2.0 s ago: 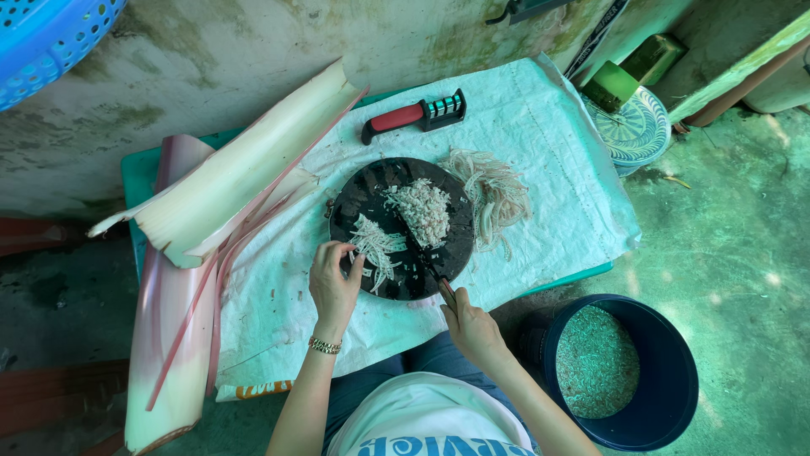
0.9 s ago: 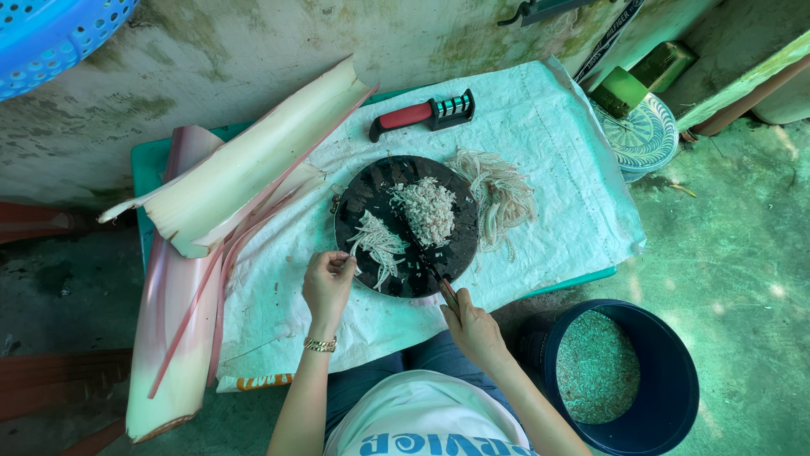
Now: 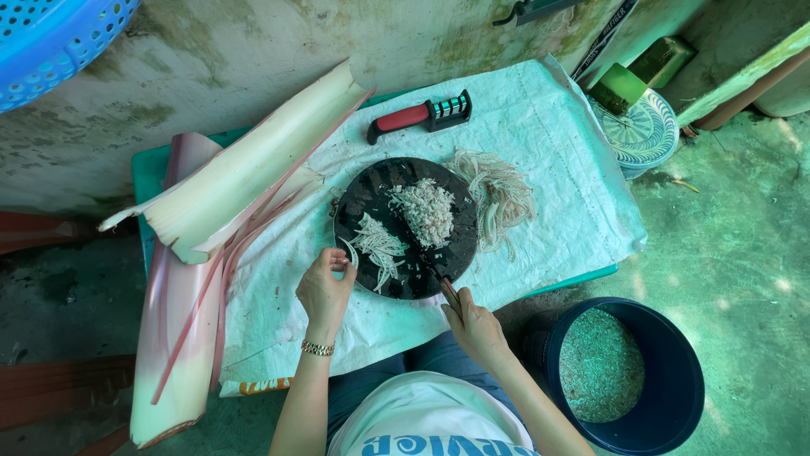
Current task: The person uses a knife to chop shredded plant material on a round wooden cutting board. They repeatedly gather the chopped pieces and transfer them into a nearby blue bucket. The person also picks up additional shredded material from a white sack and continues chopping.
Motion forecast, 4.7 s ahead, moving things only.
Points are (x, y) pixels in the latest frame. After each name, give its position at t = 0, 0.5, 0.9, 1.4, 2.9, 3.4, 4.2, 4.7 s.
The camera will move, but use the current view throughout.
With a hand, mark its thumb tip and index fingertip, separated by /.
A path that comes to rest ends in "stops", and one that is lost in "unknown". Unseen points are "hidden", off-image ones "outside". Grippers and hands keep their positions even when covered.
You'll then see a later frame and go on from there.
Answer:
dark-bladed knife with wooden handle: (428, 261) (429, 259) (428, 261) (419, 263) (413, 252) (413, 255) (410, 269) (415, 259)
small bunch of shredded plant strips: (377, 247) (377, 243) (380, 247) (386, 255) stops
left hand: (354, 266)/(344, 256) (363, 270)/(363, 259) (372, 243)/(365, 232) (379, 240)/(376, 230) (377, 241)/(376, 232) (376, 239)/(373, 234) (377, 243)/(372, 237) (384, 260)/(374, 240)
right hand: (445, 308)/(462, 306) (446, 307)/(462, 305) (444, 306)/(460, 302) (442, 302)/(459, 297) (434, 295)/(443, 283) (433, 294)/(443, 281) (436, 308)/(448, 297) (432, 300)/(444, 296)

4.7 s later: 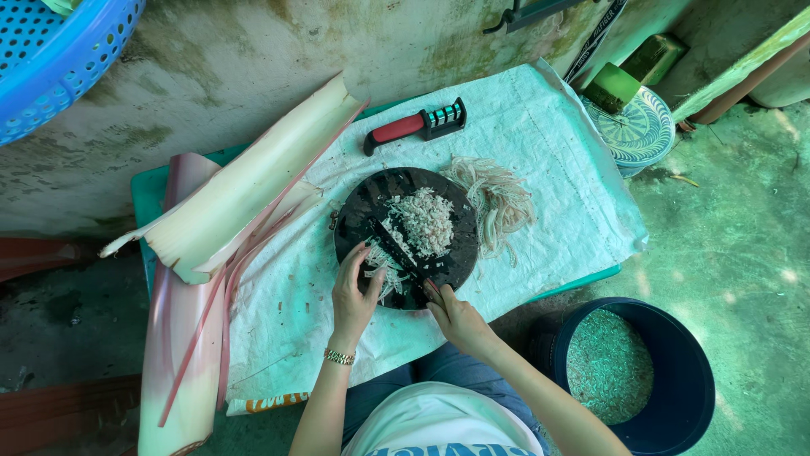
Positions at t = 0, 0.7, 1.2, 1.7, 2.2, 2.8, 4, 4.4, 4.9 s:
small bunch of shredded plant strips: (381, 270) (393, 258) (389, 256) (390, 261) (391, 264) (390, 254) (386, 271) (383, 250) (385, 261)
left hand: (379, 270)/(367, 251) (402, 255)/(393, 246) (386, 254)/(386, 245) (383, 249)/(385, 243) (385, 248)/(384, 245) (398, 263)/(388, 250) (380, 252)/(379, 248) (405, 259)/(379, 246) (395, 266)/(378, 250)
right hand: (430, 306)/(442, 302) (423, 306)/(438, 300) (443, 306)/(457, 298) (440, 306)/(453, 297) (438, 299)/(450, 288) (440, 304)/(453, 295) (446, 306)/(458, 298) (444, 304)/(456, 297) (444, 320)/(456, 311)

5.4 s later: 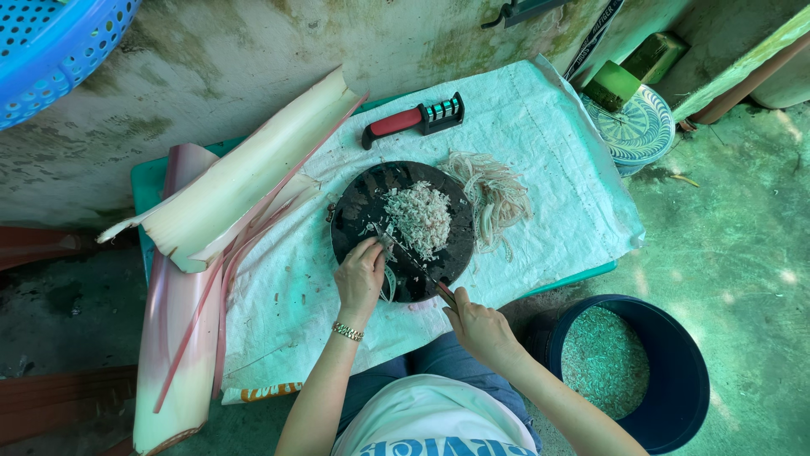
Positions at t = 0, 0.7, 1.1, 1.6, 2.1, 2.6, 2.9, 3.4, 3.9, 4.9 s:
dark-bladed knife with wooden handle: (421, 269) (414, 268) (411, 265) (418, 251) (416, 256) (407, 264) (406, 271) (416, 257) (416, 258) (402, 268)
right hand: (447, 312)/(463, 304) (435, 304)/(447, 295) (431, 304)/(443, 292) (435, 286)/(448, 279) (433, 288)/(447, 279) (423, 300)/(437, 293) (423, 311)/(437, 306) (433, 300)/(447, 296) (437, 296)/(451, 289) (417, 310)/(432, 303)

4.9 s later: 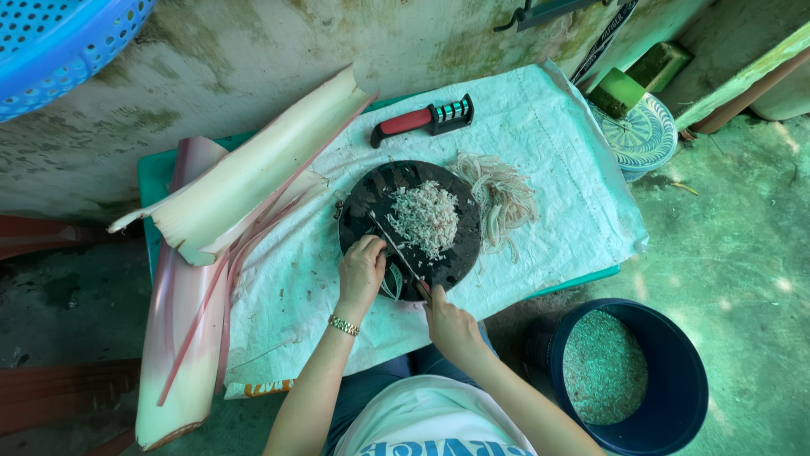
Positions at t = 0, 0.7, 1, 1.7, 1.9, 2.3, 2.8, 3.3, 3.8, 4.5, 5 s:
dark-bladed knife with wooden handle: (409, 266) (412, 262) (424, 254) (424, 254) (422, 252) (424, 258) (415, 266) (403, 267) stops
small bunch of shredded plant strips: (390, 270) (388, 269) (381, 259) (378, 254) (375, 253) (376, 249) (379, 246) (374, 251) stops
left hand: (381, 252)/(382, 245) (385, 254)/(382, 244) (403, 288)/(375, 246) (386, 275)/(373, 276) (385, 280)/(377, 280) (370, 255)/(367, 252) (377, 254)/(373, 246) (372, 254)/(373, 247) (369, 255)/(371, 247) (366, 259)/(370, 250) (370, 259)/(370, 254)
right hand: (423, 309)/(438, 302) (434, 299)/(447, 291) (441, 298)/(454, 290) (440, 299)/(454, 291) (439, 300)/(453, 290) (440, 303)/(454, 294) (432, 306)/(448, 301) (424, 311)/(438, 303) (421, 303)/(435, 297) (424, 313)/(431, 298) (421, 306)/(435, 298)

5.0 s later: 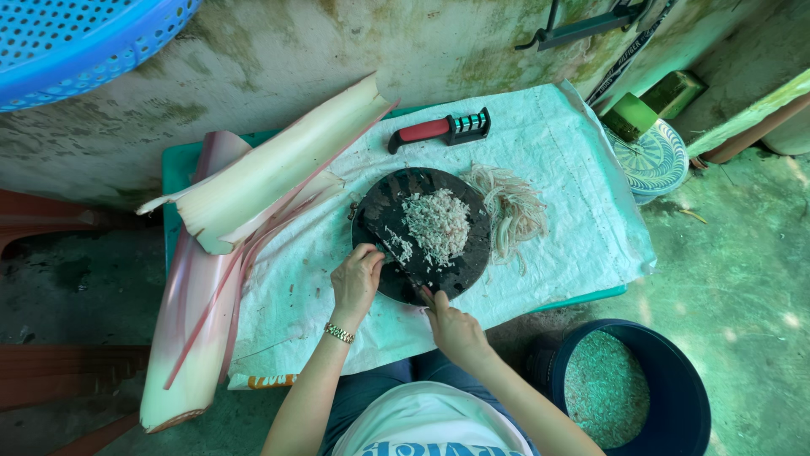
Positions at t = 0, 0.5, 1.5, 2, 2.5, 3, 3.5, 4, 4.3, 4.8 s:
dark-bladed knife with wooden handle: (409, 274) (411, 273) (432, 261) (423, 263) (423, 268) (420, 268) (421, 273) (411, 279) (441, 259) (489, 249)
small bunch of shredded plant strips: (383, 255) (382, 252) (399, 244) hidden hidden hidden hidden hidden hidden hidden
left hand: (380, 261)/(381, 256) (378, 259)/(377, 255) (396, 248)/(395, 244) (392, 249)/(395, 243) (392, 248)/(394, 242) (392, 247)/(394, 242) (375, 248)/(375, 243) (374, 231)/(376, 228) (410, 239)/(401, 218) (410, 197)/(410, 191)
right hand: (427, 311)/(441, 305) (432, 313)/(444, 303) (448, 303)/(462, 297) (440, 305)/(453, 298) (442, 308)/(456, 301) (438, 306)/(450, 300) (443, 307)/(452, 303) (433, 311)/(430, 299) (459, 299)/(465, 298) (492, 293)/(500, 292)

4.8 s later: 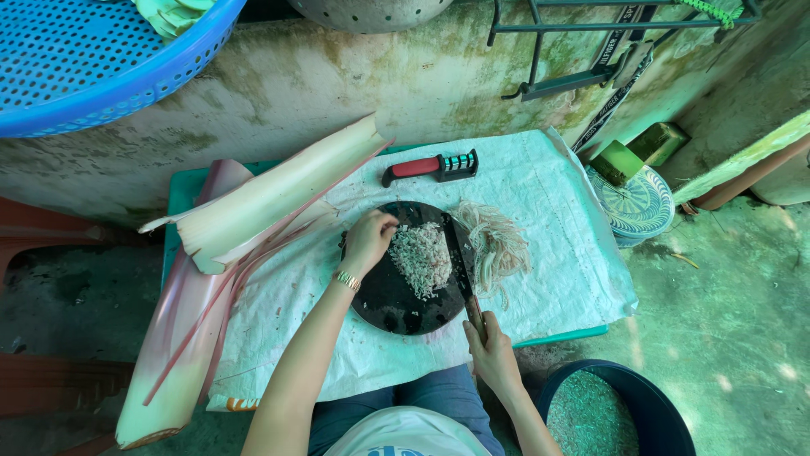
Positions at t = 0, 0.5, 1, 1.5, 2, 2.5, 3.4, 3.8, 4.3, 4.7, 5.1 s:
dark-bladed knife with wooden handle: (464, 281) (462, 287) (411, 304) (407, 304) (406, 304) (412, 307) (460, 302) (478, 306) (475, 276) (482, 275) (458, 289)
pile of finely chopped plant pieces: (421, 256) (421, 256) (421, 256) (421, 256) (421, 256) (421, 256) (425, 251) (426, 258) (432, 260) (433, 259) (437, 269)
left hand: (394, 229)/(393, 224) (391, 249)/(389, 246) (374, 274)/(372, 270) (377, 275)/(375, 273) (378, 277)/(377, 273) (359, 268)/(355, 266) (433, 298)/(443, 270) (409, 260)/(413, 237) (428, 246)/(419, 218) (429, 244)/(424, 218) (450, 253)/(439, 230)
right hand: (465, 324)/(474, 324) (465, 335)/(471, 337) (428, 349)/(441, 347) (421, 341)/(434, 334) (420, 344)/(433, 338) (430, 339)/(436, 334) (486, 343)/(494, 329) (495, 358)/(503, 330) (483, 319)/(492, 294) (490, 320)/(500, 295) (459, 328)/(471, 307)

